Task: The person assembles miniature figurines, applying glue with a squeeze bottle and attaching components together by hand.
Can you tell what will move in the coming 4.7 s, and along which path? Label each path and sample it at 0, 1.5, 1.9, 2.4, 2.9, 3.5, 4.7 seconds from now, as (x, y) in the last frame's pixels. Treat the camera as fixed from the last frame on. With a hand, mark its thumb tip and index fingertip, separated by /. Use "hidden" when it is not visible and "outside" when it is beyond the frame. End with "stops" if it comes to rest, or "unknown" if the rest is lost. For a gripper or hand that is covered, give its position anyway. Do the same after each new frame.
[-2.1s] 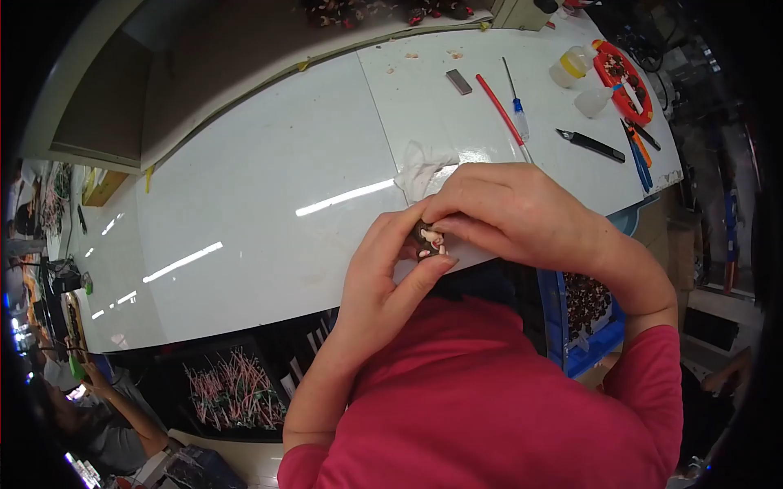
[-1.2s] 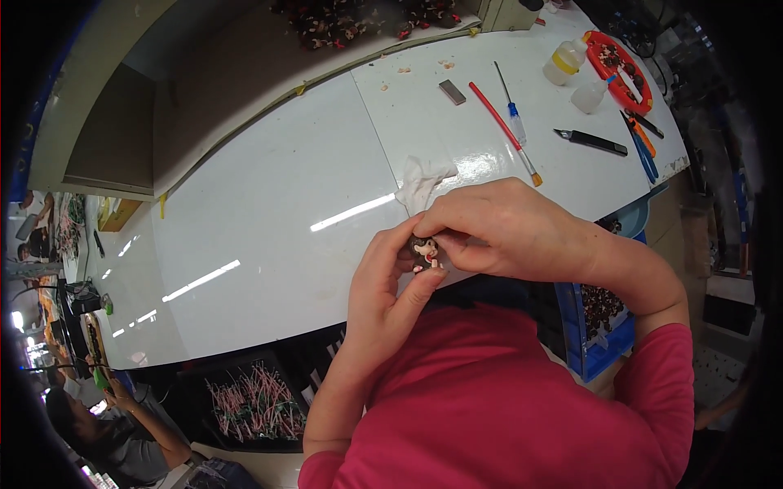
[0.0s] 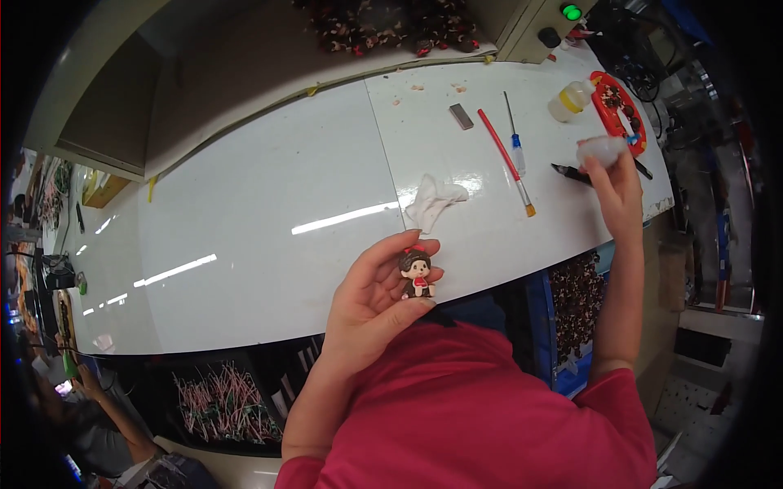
brown monkey figurine: (417, 273) (385, 295) (379, 296) (379, 304) (403, 295) (413, 289) (426, 300)
clear glue bottle with blue tip: (602, 152) (462, 286) (465, 281) (463, 291) (581, 216) (602, 149) (602, 149)
left hand: (424, 306)/(411, 232) (392, 324)/(383, 253) (374, 313)/(386, 253) (378, 324)/(389, 262) (402, 316)/(411, 253) (412, 306)/(389, 227) (426, 321)/(402, 270)
right hand: (588, 157)/(591, 151) (458, 311)/(478, 269) (467, 307)/(486, 264) (463, 318)/(487, 276) (546, 259)/(557, 219) (557, 217)/(593, 166) (424, 299)/(417, 271)

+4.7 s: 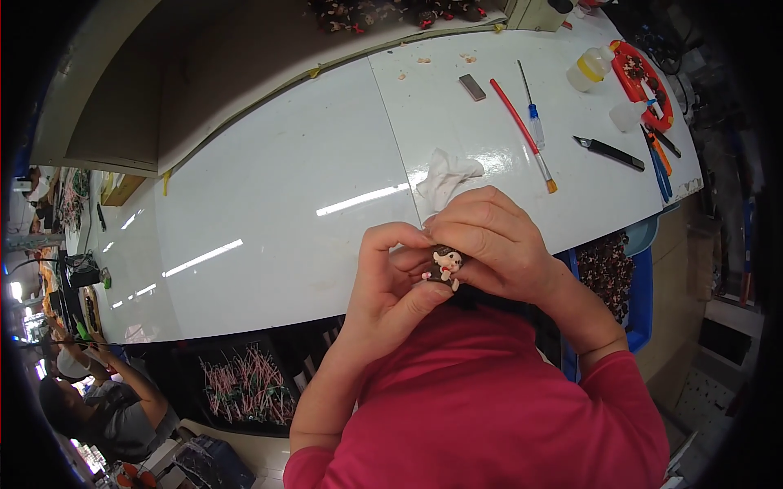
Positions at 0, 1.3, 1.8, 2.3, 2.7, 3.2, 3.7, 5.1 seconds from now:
brown monkey figurine: (445, 267) (449, 227) (458, 226) (464, 228) (466, 229) (464, 226) (446, 213) (423, 229)
left hand: (446, 289)/(420, 235) (472, 255)/(448, 222) (479, 250)/(453, 216) (485, 248)/(465, 215) (476, 253)/(458, 218) (474, 250)/(452, 215) (471, 237)/(446, 210) (422, 256)/(393, 218)
right hand: (445, 266)/(436, 236) (464, 228)/(449, 196) (469, 234)/(452, 202) (475, 233)/(464, 194) (473, 236)/(473, 185) (472, 232)/(465, 184) (465, 220)/(449, 182) (439, 244)/(437, 200)

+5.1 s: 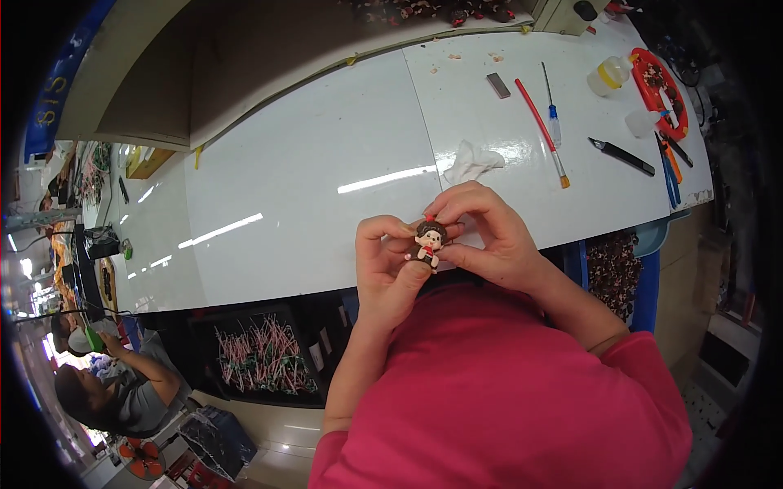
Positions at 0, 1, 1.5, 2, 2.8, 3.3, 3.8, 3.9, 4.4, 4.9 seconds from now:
brown monkey figurine: (428, 243) (455, 220) (456, 219) (452, 224) (441, 228) (423, 222) (388, 242) (392, 241) (409, 240) (437, 232)
crumpled white tissue: (470, 163) (470, 163) (470, 163) (470, 163) (470, 163) (470, 163) (455, 179) (436, 207) (433, 176) (431, 167)
left hand: (425, 269)/(402, 231) (461, 239)/(432, 204) (462, 237)/(435, 199) (457, 243)/(429, 209) (449, 248)/(418, 213) (417, 239)/(403, 208) (384, 259)/(373, 228) (394, 259)/(375, 230) (417, 260)/(392, 231) (445, 252)/(414, 222)
right hand: (442, 256)/(442, 219) (456, 227)/(467, 196) (459, 228)/(462, 195) (454, 228)/(456, 199) (441, 236)/(443, 206) (445, 226)/(450, 186) (443, 186)/(437, 178) (425, 201)/(422, 191) (453, 189)/(444, 179) (434, 232)/(441, 207)

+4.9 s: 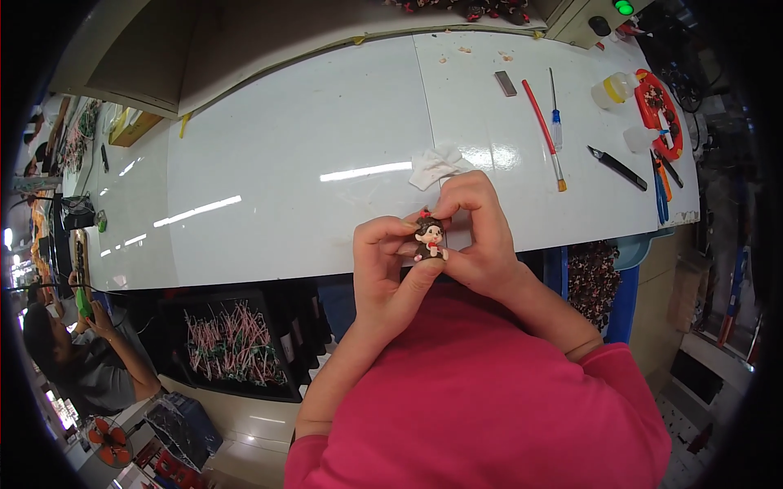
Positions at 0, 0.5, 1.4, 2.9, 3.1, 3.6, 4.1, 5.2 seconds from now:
brown monkey figurine: (431, 240) (426, 225) (425, 227) (426, 234) (430, 237) (425, 237) (404, 196) (407, 236)
left hand: (438, 263)/(404, 226) (435, 247)/(406, 212) (441, 252)/(406, 213) (318, 291)/(269, 258) (140, 356)/(111, 361) unknown
right hand: (426, 239)/(439, 211) (416, 228)/(432, 203) (412, 235)/(429, 205) (405, 244)/(428, 208) (408, 246)/(430, 220) (405, 242)/(424, 220) (386, 209)/(399, 183) (397, 243)/(418, 207)

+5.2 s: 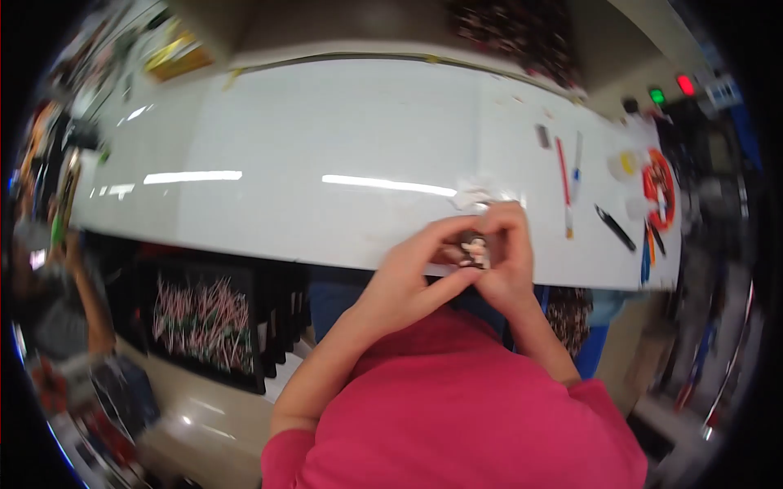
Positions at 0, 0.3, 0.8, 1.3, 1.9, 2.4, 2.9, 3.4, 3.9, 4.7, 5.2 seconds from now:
brown monkey figurine: (473, 251) (475, 260) (459, 259) (452, 257) (453, 252) (481, 238) (477, 229) (507, 226) (503, 229) (497, 237) (477, 251)
left hand: (473, 272)/(474, 224) (476, 285)/(466, 239) (458, 285)/(446, 235) (451, 282)/(438, 235) (463, 276)/(452, 229) (490, 257)/(488, 213) (490, 256)/(489, 206) (218, 337)/(116, 321) (226, 257)/(181, 203) (503, 258)/(499, 217) (491, 266)/(478, 231)
right hand: (456, 255)/(487, 229) (460, 261)/(487, 239) (454, 257)/(477, 238) (450, 254)/(470, 235) (450, 254)/(473, 231) (477, 245)/(498, 221) (477, 240)/(498, 216) (493, 240)/(511, 213) (488, 234)/(510, 212) (478, 244)/(510, 222) (457, 257)/(489, 235)

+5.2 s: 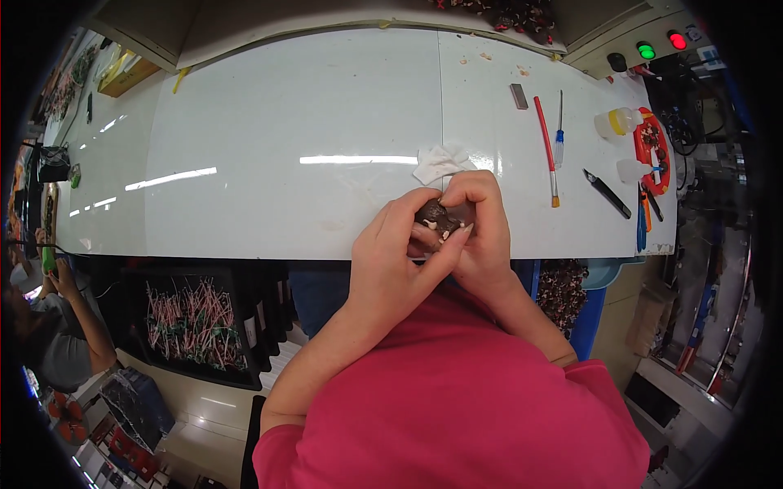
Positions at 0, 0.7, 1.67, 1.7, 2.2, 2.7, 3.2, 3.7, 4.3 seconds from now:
brown monkey figurine: (438, 220) (419, 230) (457, 213) (455, 210) (449, 203) (434, 203) (423, 197) (446, 203) (467, 188)
left hand: (457, 235)/(435, 197) (437, 252)/(416, 203) (458, 248)/(454, 197) (457, 246)/(453, 195) (457, 234)/(449, 184) (426, 231)/(440, 176) (406, 222)/(421, 168) (429, 231)/(436, 175) (456, 194)/(438, 134)
right hand: (416, 231)/(449, 200) (423, 235)/(446, 206) (443, 227)/(469, 188) (443, 224)/(468, 185) (439, 217)/(462, 182) (436, 217)/(449, 187) (428, 214)/(437, 175) (447, 220)/(452, 182) (464, 196)/(486, 159)

